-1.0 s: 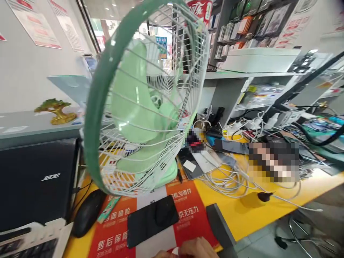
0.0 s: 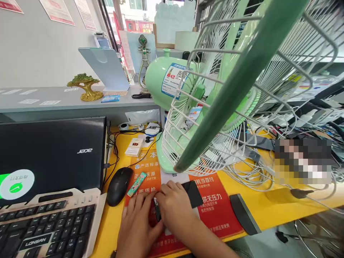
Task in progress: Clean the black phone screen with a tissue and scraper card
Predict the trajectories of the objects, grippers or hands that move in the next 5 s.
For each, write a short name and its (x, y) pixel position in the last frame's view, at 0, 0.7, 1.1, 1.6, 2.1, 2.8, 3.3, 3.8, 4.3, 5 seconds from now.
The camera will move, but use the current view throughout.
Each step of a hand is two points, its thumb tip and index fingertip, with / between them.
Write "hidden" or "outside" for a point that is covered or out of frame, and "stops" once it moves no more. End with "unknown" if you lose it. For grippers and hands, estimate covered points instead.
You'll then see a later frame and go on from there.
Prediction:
crumpled white tissue: (156, 201) (159, 197) (161, 201) (156, 207) (164, 209) (164, 216) (160, 199) (160, 197) (184, 205) (173, 197)
right hand: (163, 198)/(163, 200) (165, 195)/(164, 199) (169, 201)/(168, 206) (163, 206)/(163, 211) (171, 209)/(171, 214) (170, 216)/(170, 222) (166, 200)/(167, 205) (168, 197)/(167, 201) (187, 204)/(186, 210) (178, 199)/(178, 205)

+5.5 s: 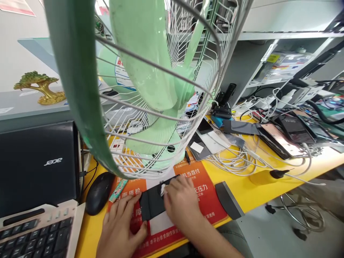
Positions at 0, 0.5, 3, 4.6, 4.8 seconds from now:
crumpled white tissue: (163, 190) (177, 177) (144, 208) (231, 176) (233, 179)
right hand: (167, 192)/(167, 197) (180, 176)/(181, 183) (148, 206)/(149, 210) (236, 179)/(232, 175) (241, 181)/(234, 175)

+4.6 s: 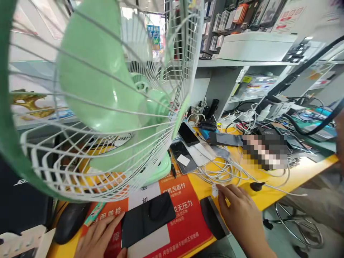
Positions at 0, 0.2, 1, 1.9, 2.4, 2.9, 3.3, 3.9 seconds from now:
right hand: (219, 193)/(216, 188) (224, 195)/(219, 188) (214, 178)/(206, 168) (157, 238)/(149, 230) (156, 233)/(148, 226) (155, 231)/(149, 226) (154, 233)/(147, 227) (153, 235)/(147, 227)

